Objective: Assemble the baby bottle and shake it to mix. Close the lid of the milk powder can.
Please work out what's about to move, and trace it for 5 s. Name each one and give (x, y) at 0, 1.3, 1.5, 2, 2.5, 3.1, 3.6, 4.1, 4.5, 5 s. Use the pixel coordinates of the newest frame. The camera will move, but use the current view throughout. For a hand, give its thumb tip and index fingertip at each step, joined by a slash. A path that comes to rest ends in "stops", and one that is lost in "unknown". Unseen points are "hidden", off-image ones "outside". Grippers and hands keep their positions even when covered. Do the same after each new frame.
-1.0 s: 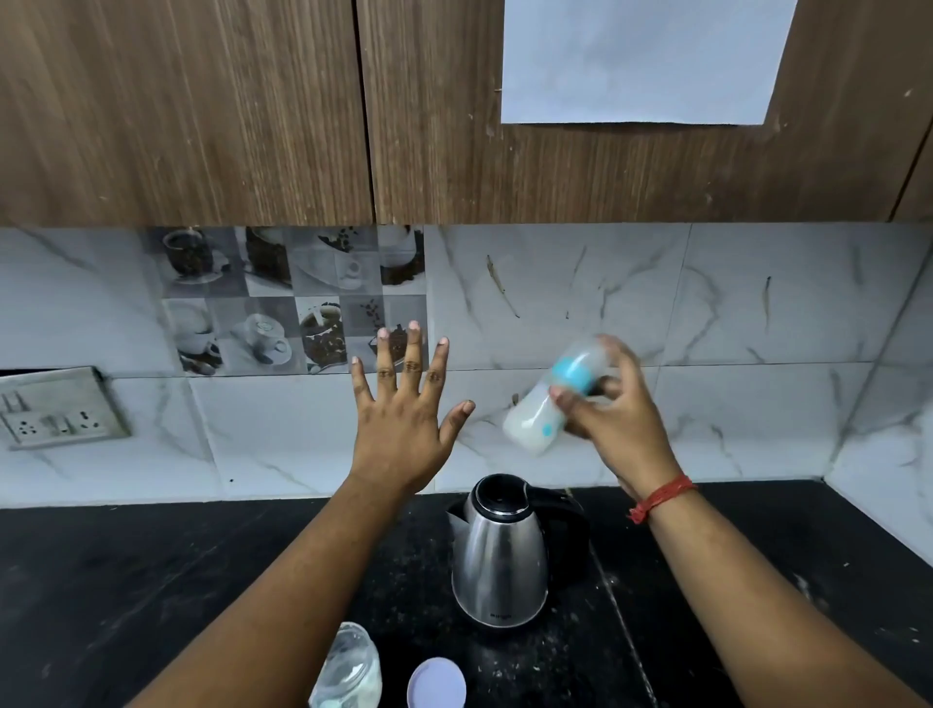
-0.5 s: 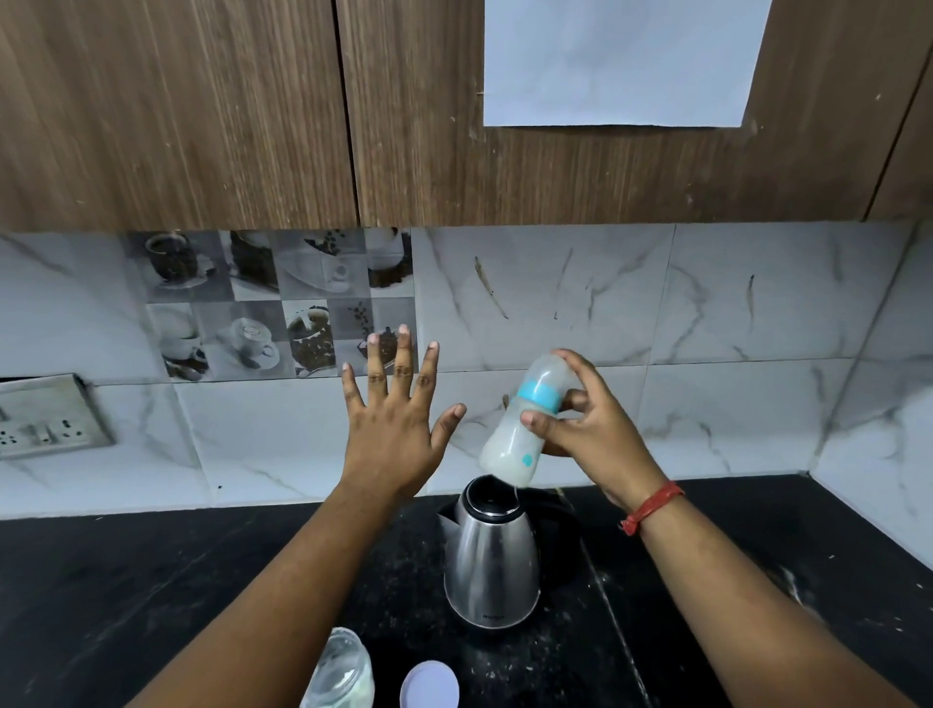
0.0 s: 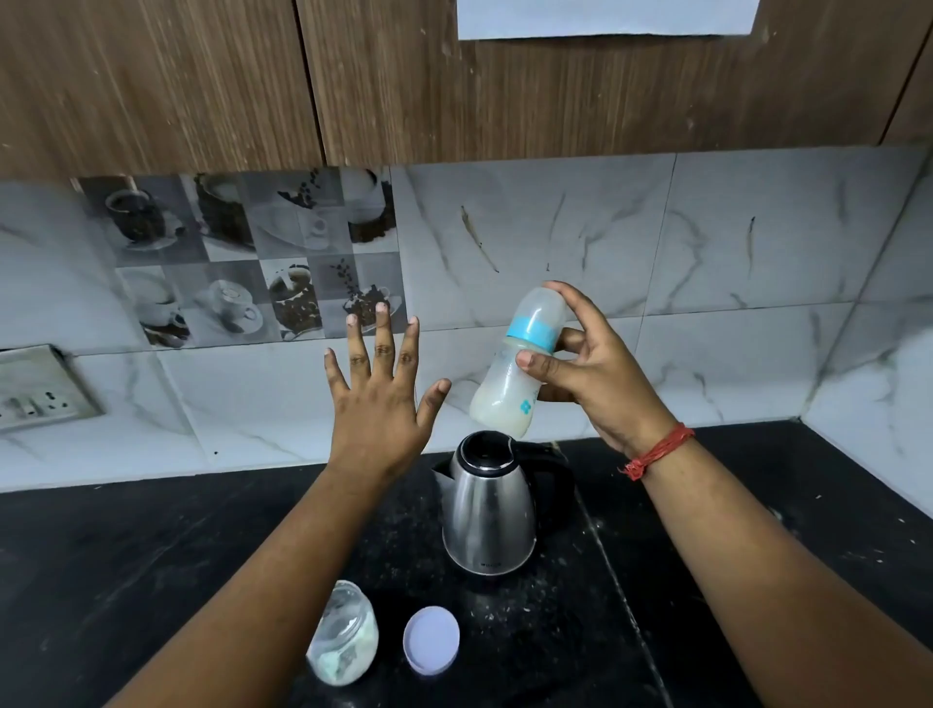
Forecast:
baby bottle with blue collar: (519, 362) (533, 599) (511, 604) stops
clear milk powder jar: (341, 634) (341, 634) (341, 634) (341, 634) (328, 625) (370, 605) (392, 603) (385, 578) (389, 580) (393, 584)
round lavender lid: (432, 639) (432, 639) (432, 639) (432, 639) (423, 625) (408, 563) (413, 577) (401, 549) stops
left hand: (441, 376)/(407, 317) (476, 578)/(450, 526) (442, 559)/(416, 508) (337, 641)/(299, 569) (361, 669)/(319, 571) (397, 642)/(360, 566) (423, 631)/(400, 551) (414, 604)/(382, 527) (423, 608)/(398, 525) (422, 608)/(405, 535)
right hand: (520, 360)/(546, 288) (520, 614)/(538, 540) (502, 569)/(504, 527) (402, 673)/(407, 606) (395, 653)/(405, 592) (386, 593)/(420, 579) (403, 620)/(380, 554) (402, 585)/(420, 531) (385, 587)/(398, 509) (374, 577)/(389, 515)

